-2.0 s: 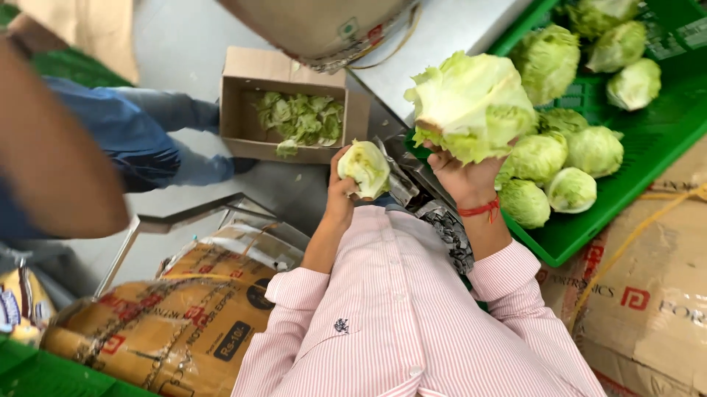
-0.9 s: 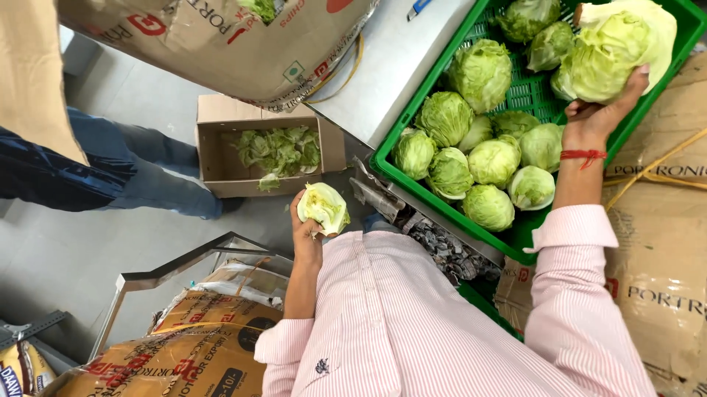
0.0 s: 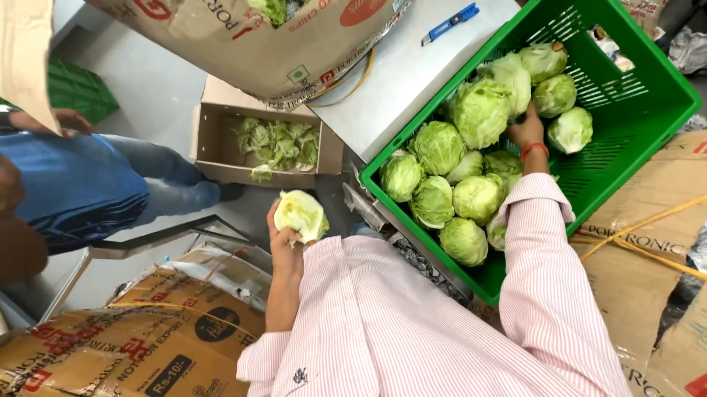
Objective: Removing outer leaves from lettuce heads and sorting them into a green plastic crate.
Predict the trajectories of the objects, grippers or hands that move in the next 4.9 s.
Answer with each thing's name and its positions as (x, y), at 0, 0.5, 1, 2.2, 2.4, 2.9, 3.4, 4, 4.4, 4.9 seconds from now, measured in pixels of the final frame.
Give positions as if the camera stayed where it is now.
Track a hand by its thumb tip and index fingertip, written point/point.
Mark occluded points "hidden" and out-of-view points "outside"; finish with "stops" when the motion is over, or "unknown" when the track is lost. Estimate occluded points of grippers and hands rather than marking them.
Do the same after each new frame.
small pale lettuce head: (299, 216) (287, 202) (253, 213) (240, 221) (243, 220) (246, 217) (255, 218) (248, 216) (259, 223) (245, 215)
large leafy lettuce head: (506, 83) (477, 104) stops
left hand: (295, 237)/(281, 200) (284, 221)/(270, 181) (263, 235)/(249, 190) (234, 243)/(230, 196) (238, 243)/(228, 197) (241, 239)/(230, 197) (239, 240)/(244, 195) (233, 235)/(237, 189) (236, 243)/(246, 199) (227, 234)/(243, 187)
right hand: (501, 123)/(524, 97) (512, 113)/(530, 92) (266, 224)/(268, 205) (299, 192)/(298, 193) (269, 211)/(272, 206) (272, 207)/(276, 207) (299, 194)/(294, 194) (269, 205)/(273, 200) (288, 210)/(291, 207) (291, 211)/(293, 201)

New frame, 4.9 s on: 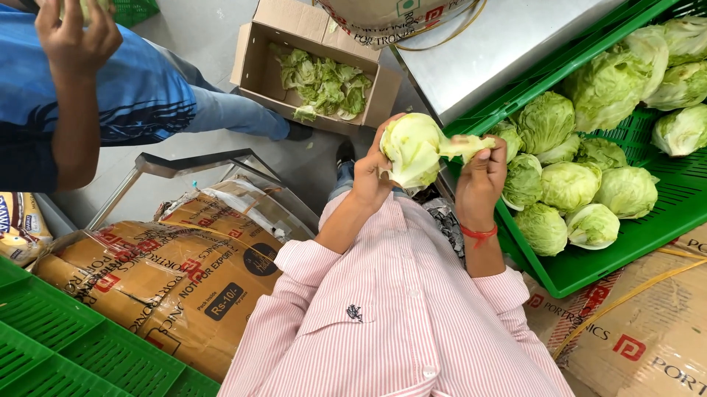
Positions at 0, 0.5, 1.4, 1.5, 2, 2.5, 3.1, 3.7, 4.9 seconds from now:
small pale lettuce head: (412, 148) (396, 140) (389, 141) (389, 142) (397, 150) (391, 148) (399, 157) (400, 136) (334, 142)
left hand: (388, 166)/(404, 116) (377, 155)/(384, 116) (367, 156)/(377, 113) (367, 157)/(379, 112) (370, 163)/(387, 121) (368, 148)/(398, 133) (376, 156)/(402, 157) (388, 148)/(382, 119) (365, 180)/(300, 117)
right hand: (482, 150)/(477, 139) (446, 192)/(446, 186) (412, 165)/(415, 154) (414, 165)/(417, 156) (443, 147)/(445, 145) (455, 154)/(460, 145) (414, 166)/(409, 164) (424, 164)/(426, 167) (354, 109)/(342, 109)

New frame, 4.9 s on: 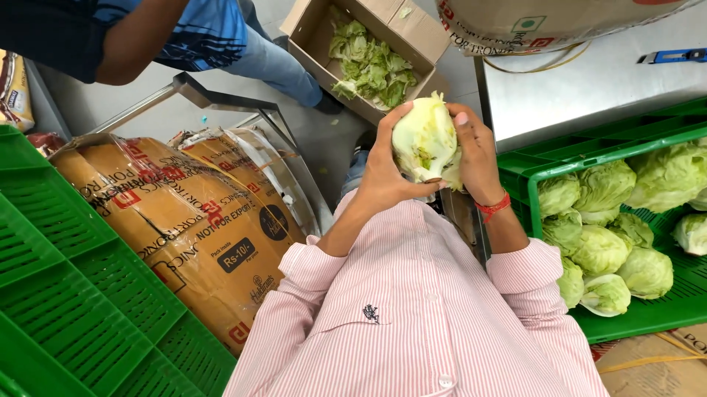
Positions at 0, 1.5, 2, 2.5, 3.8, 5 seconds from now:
small pale lettuce head: (425, 140) (459, 150) (485, 147) (483, 164) (447, 141) (477, 177)
left hand: (444, 188)/(408, 104) (443, 147)/(461, 129) (444, 183)/(468, 110) (482, 205)/(472, 115) (453, 169)/(426, 104) (468, 209)/(477, 145)
right hand: (460, 116)/(439, 111) (511, 161)/(523, 137) (453, 174)/(474, 142) (513, 160)/(504, 154) (478, 116)/(489, 99) (540, 145)/(532, 141)

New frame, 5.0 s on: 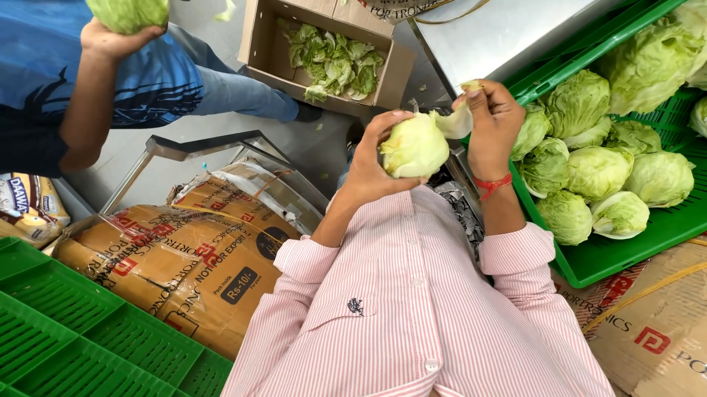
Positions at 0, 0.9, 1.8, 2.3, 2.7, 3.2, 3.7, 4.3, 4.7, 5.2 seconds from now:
small pale lettuce head: (414, 147) (357, 125) (394, 126) (396, 128) (400, 131) (407, 138) (407, 136) (409, 152) (375, 119) (411, 125)
left hand: (422, 180)/(398, 116) (311, 123)/(369, 104) (374, 135)/(385, 97) (381, 143)/(389, 98) (402, 173)/(387, 93) (419, 179)/(401, 107) (421, 177)/(400, 107) (419, 177)/(400, 114) (375, 135)/(373, 95) (417, 155)/(394, 97)
right hand: (471, 88)/(464, 87) (377, 100)/(383, 50) (414, 149)/(421, 146) (438, 130)/(440, 131) (437, 145)/(439, 135) (449, 150)/(444, 146) (436, 151)/(443, 145) (422, 205)/(431, 200) (446, 246)/(448, 248) (418, 165)/(429, 129)

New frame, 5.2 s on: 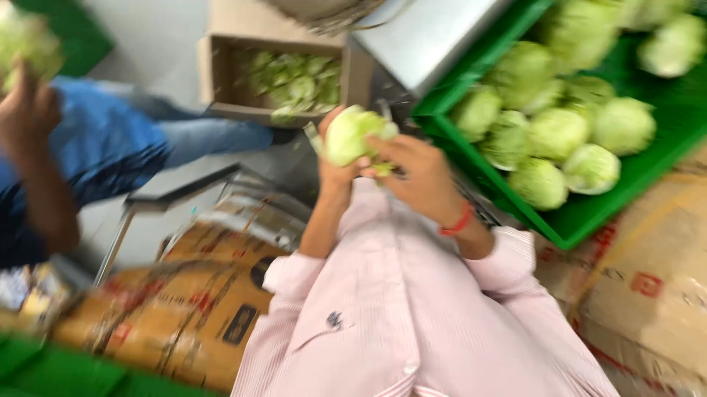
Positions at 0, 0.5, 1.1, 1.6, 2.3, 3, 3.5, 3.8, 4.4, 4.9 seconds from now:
small pale lettuce head: (356, 136) (375, 130) (370, 121) (331, 121) (338, 124) (356, 132) (364, 140) (370, 140) (340, 121) (340, 134)
left hand: (372, 161)/(339, 112) (368, 134)/(354, 103) (359, 125)/(358, 88) (308, 125)/(329, 100) (323, 130)/(342, 109) (349, 152)/(345, 99) (356, 157)/(356, 105) (365, 155)/(364, 106) (310, 117)/(345, 100) (305, 126)/(352, 108)
right hand: (369, 172)/(367, 138) (403, 167)/(399, 162) (494, 172)/(479, 170) (397, 153)/(398, 147) (388, 127)/(398, 116) (383, 161)/(386, 150) (389, 172)/(393, 167) (393, 176)/(398, 173) (399, 179)/(409, 181) (398, 128)/(403, 117)

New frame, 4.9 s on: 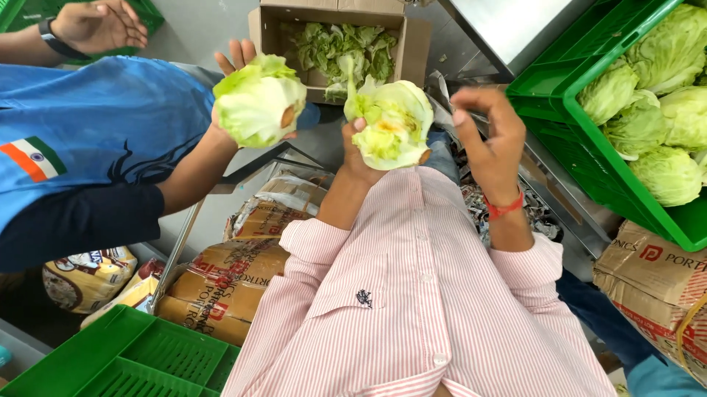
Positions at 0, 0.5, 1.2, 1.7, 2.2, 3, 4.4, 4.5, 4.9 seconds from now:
small pale lettuce head: (391, 124) (414, 132) (408, 141) (414, 141) (408, 163) (524, 115) (550, 90) (547, 94) (525, 100)
smooth lettuce head with brown stem: (260, 101) (260, 101) (260, 101) (332, 96) (529, 80) outside outside outside outside
left hand: (356, 117)/(404, 95) (399, 131)/(419, 102) (396, 133)/(410, 127) (372, 129)/(386, 104) (402, 137)/(412, 127) (528, 113)/(519, 88) (557, 91)/(537, 67) (554, 90)/(534, 68) (530, 101)/(519, 73)
right hand: (455, 115)/(461, 104) (443, 148)/(453, 137) (461, 79)/(458, 61) (333, 147)/(365, 50) (534, 136)/(562, 51) outside outside outside (616, 130)/(619, 128)

